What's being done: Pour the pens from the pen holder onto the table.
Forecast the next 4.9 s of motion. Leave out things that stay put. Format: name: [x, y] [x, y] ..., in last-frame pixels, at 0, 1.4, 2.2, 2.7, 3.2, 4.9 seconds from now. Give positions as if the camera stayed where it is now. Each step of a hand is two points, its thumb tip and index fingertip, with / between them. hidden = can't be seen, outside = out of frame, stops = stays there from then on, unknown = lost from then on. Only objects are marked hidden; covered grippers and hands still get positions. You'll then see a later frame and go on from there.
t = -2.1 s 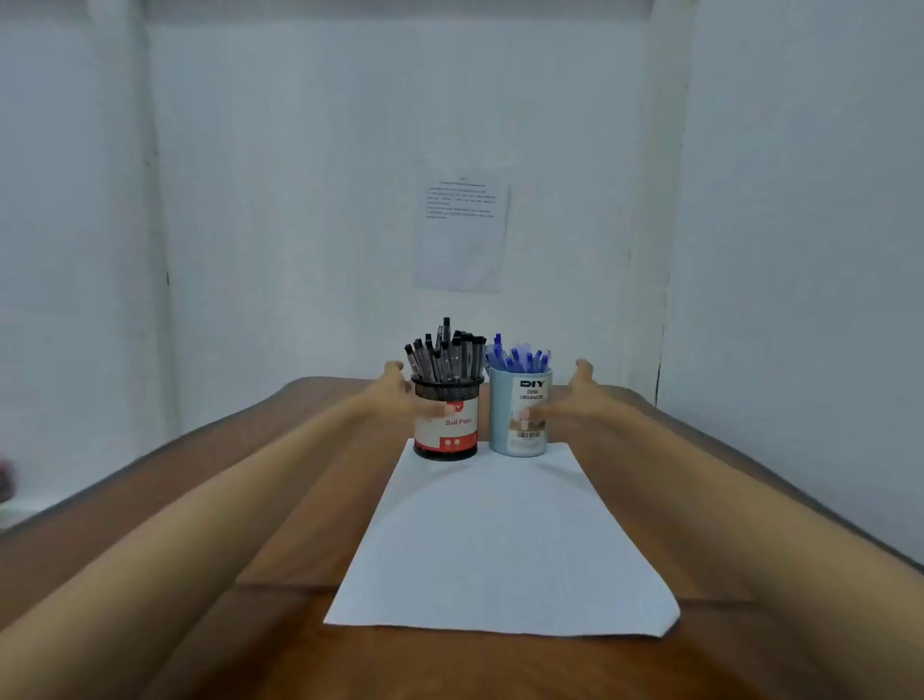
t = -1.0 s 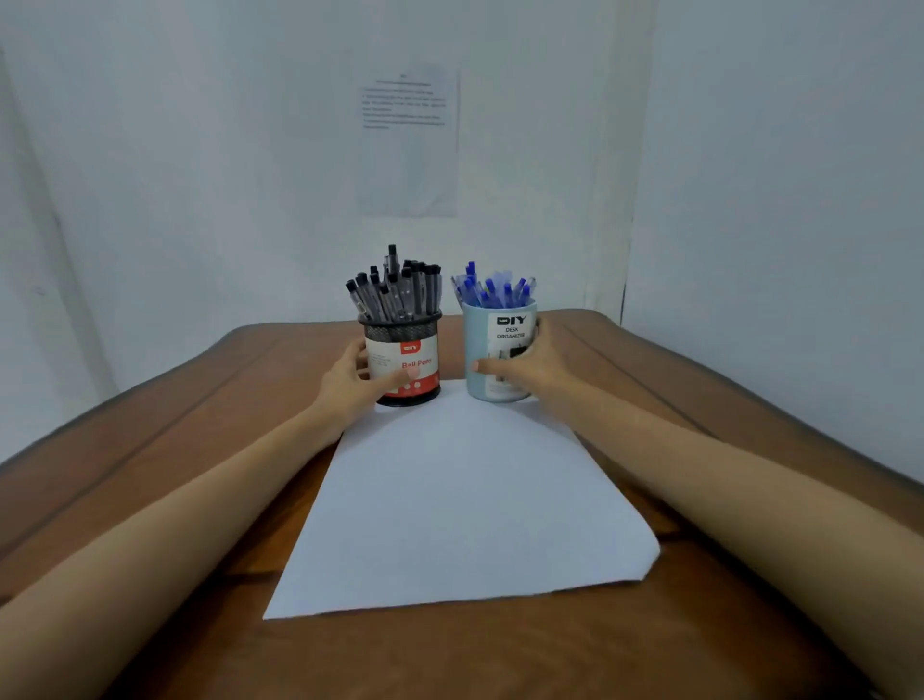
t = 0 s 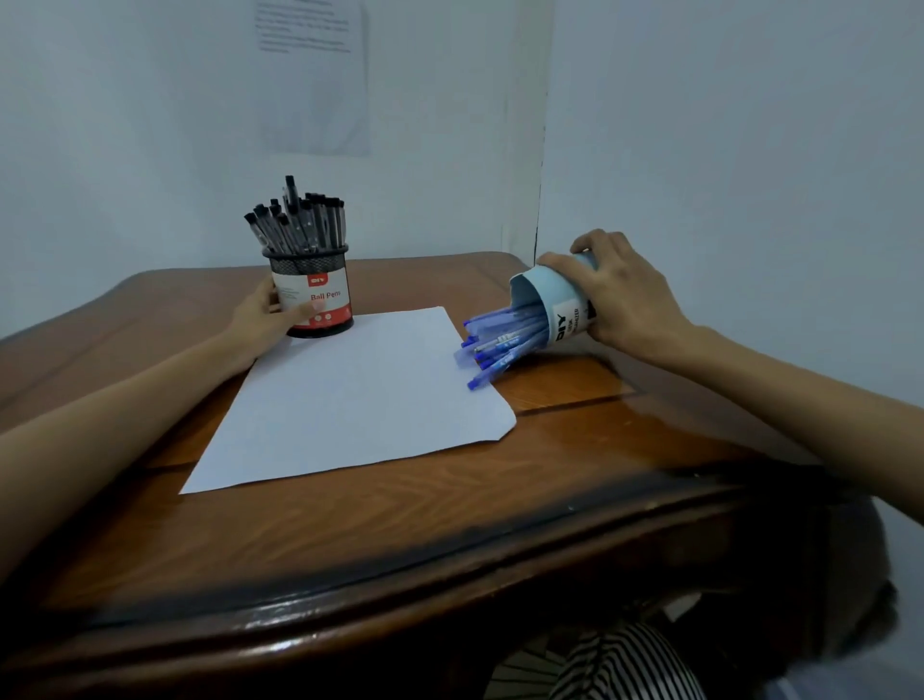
black mesh pen holder with red and white label: [312, 293] [316, 293] [281, 295] [66, 355] [18, 355] outside
light blue DIY pen holder: [559, 300] [411, 275] stops
bunch of black pens: [300, 227] [310, 228] [280, 221] [185, 341] [152, 361] [185, 420]
left hand: [318, 307]/[306, 284] [339, 290]/[297, 261] [294, 288]/[252, 249] [95, 402]/[108, 285] [12, 394]/[52, 287] outside
right hand: [587, 320]/[548, 258] [377, 286]/[429, 262] [356, 352]/[354, 331] [352, 356]/[348, 338] stops

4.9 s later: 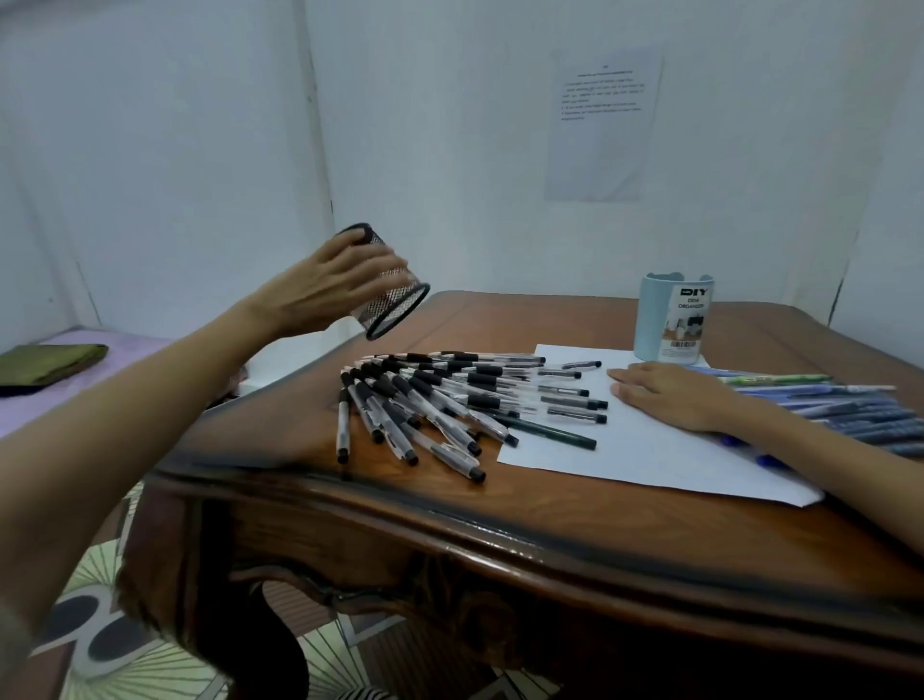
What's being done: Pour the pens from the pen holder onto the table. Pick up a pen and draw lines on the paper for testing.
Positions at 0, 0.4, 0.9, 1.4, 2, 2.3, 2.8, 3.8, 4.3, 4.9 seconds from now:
black mesh pen holder with red and white label: [381, 286] [496, 269] [563, 311] stops
bunch of black pens: [448, 400] [448, 400] [448, 400] [448, 400] [448, 400] [448, 400] [448, 400] [393, 381] [391, 373] [384, 374]
bunch of blue pens: [826, 411] [826, 411] [826, 411] [826, 411] [850, 407] [870, 410] [851, 403] stops
left hand: [359, 283]/[406, 259] [518, 282]/[474, 240] [579, 312]/[560, 289] [557, 307]/[518, 267] [597, 368]/[599, 361] [578, 367]/[579, 366] [614, 345]/[614, 354] [571, 371]/[566, 359] [551, 361]/[563, 361] [547, 340]/[549, 338]
right hand: [612, 383]/[605, 367] [608, 384]/[603, 367] [611, 382]/[606, 366] [621, 381]/[631, 383] [661, 377]/[670, 382] [703, 371]/[706, 385] [683, 360]/[686, 380] [605, 370]/[614, 352] [632, 375]/[646, 389] [682, 365]/[697, 348]

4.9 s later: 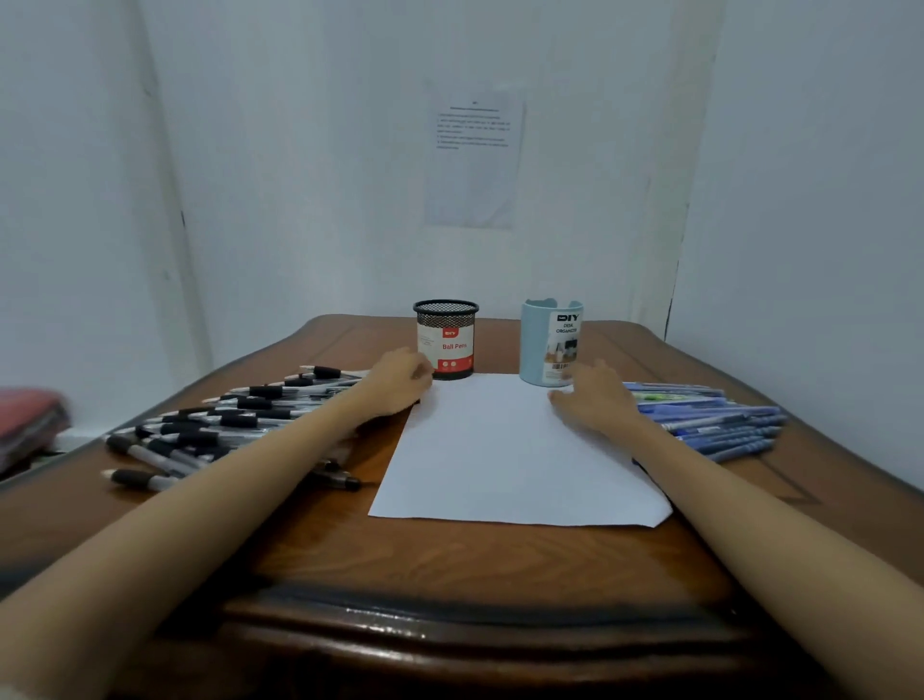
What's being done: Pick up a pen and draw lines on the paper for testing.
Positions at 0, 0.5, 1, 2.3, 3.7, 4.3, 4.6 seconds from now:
black mesh pen holder with red and white label: [446, 339] [445, 338] [351, 317] [362, 333] stops
light blue DIY pen holder: [550, 342] [548, 341] [651, 329] [660, 338] stops
white sheet of paper: [513, 447] [513, 447] [513, 447] [513, 447] [532, 484] [574, 473] [574, 473]
blue ballpoint pen: hidden hidden hidden hidden hidden [623, 383] [533, 420]
left hand: [429, 369]/[431, 366] [465, 351]/[441, 330] [372, 319]/[325, 298] [479, 403]/[483, 394] [474, 440]/[481, 418] [487, 414]/[478, 418] [387, 418]/[410, 417]
right hand: [554, 387]/[565, 369] [525, 352]/[562, 319] [625, 334]/[680, 303] [534, 388]/[541, 378] [707, 465]/[698, 456] [541, 359]/[547, 388] [442, 427]/[443, 423]

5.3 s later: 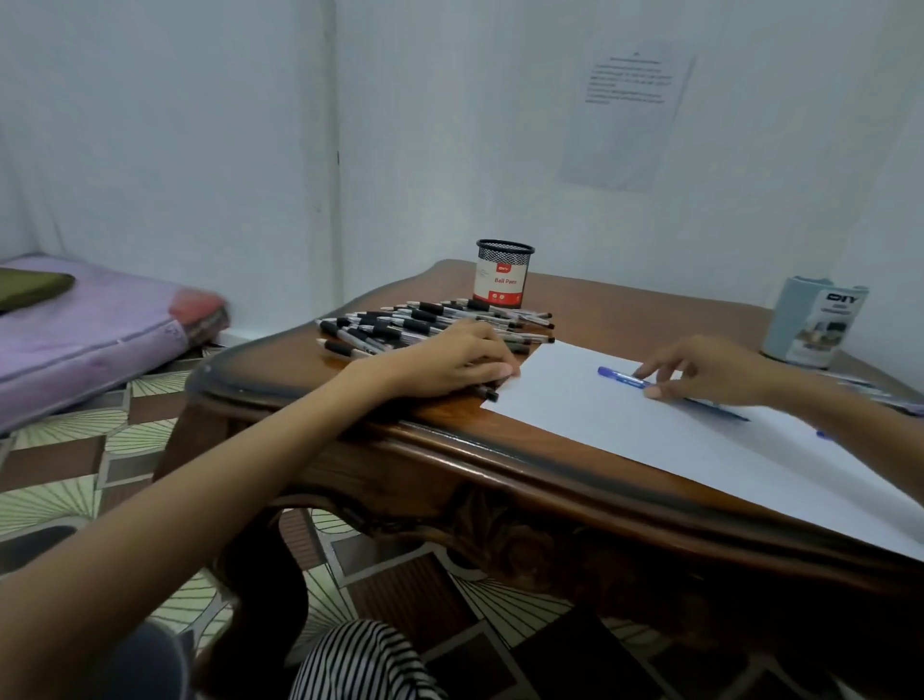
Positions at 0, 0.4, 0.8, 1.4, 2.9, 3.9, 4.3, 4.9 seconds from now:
white sheet of paper: [693, 430] [705, 436] [698, 444] [676, 421] stops
blue ballpoint pen: [671, 394] [669, 324] [616, 337] [582, 346] [566, 347] stops
left hand: [510, 366]/[521, 371] [534, 364]/[548, 364] [555, 378]/[554, 388] [558, 379]/[552, 375] [519, 379]/[531, 364] [512, 382]/[535, 365] [517, 379]/[531, 365] [507, 382]/[526, 370]
right hand: [641, 389]/[629, 379] [639, 309]/[636, 318] [583, 301]/[589, 336] [530, 356]/[540, 381] [506, 367]/[541, 380] [505, 371]/[538, 380] [506, 373]/[541, 380] [512, 362]/[544, 373]

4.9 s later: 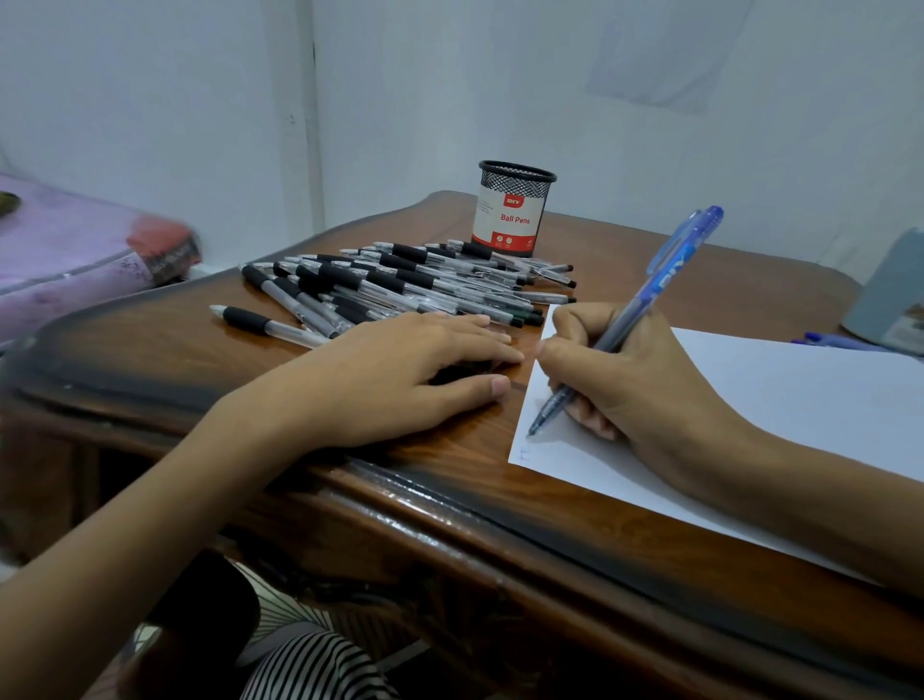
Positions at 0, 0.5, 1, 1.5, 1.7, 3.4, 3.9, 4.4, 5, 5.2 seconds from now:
white sheet of paper: [744, 433] [744, 433] [744, 433] [744, 433] [744, 433] [772, 437] [816, 430] [812, 463] [738, 434] [738, 434]
blue ballpoint pen: [625, 322] [626, 323] [638, 314] [649, 324] [651, 330] hidden hidden hidden [755, 303] [755, 303]
left hand: [514, 380]/[542, 354] [519, 377]/[539, 351] [522, 386]/[565, 365] [530, 398]/[578, 372] [535, 410]/[581, 367] [568, 445]/[550, 400] [570, 439]/[550, 398] [562, 439]/[559, 369] [548, 415]/[541, 382] [548, 408]/[549, 360]
right hand: [525, 351]/[577, 374] [518, 344]/[579, 371] [526, 337]/[572, 371] [610, 254]/[585, 274] [606, 269]/[570, 283] unknown

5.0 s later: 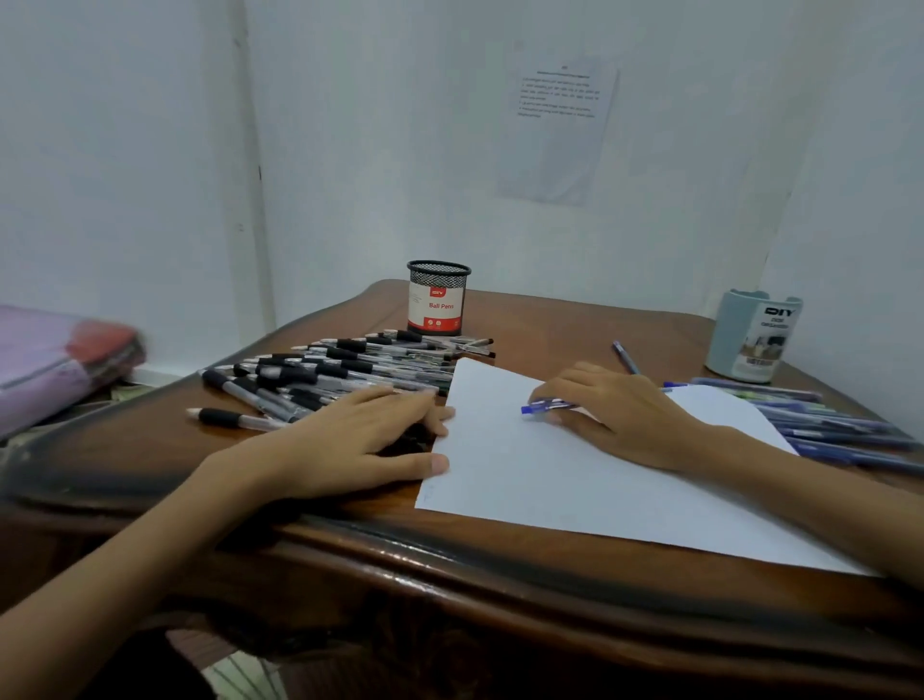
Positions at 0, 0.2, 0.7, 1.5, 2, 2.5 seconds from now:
blue ballpoint pen: [577, 408] [567, 403] [548, 394] [565, 399] [551, 352] [529, 387]
left hand: [459, 462]/[458, 439] [460, 457]/[464, 420] [482, 409]/[501, 384] [489, 410]/[509, 388] [487, 408]/[510, 390] [485, 407]/[504, 386]
right hand: [552, 407]/[527, 397] [543, 397]/[520, 387] [529, 379]/[500, 363] [537, 362]/[517, 329] [539, 334]/[492, 343] [464, 380]/[507, 429]

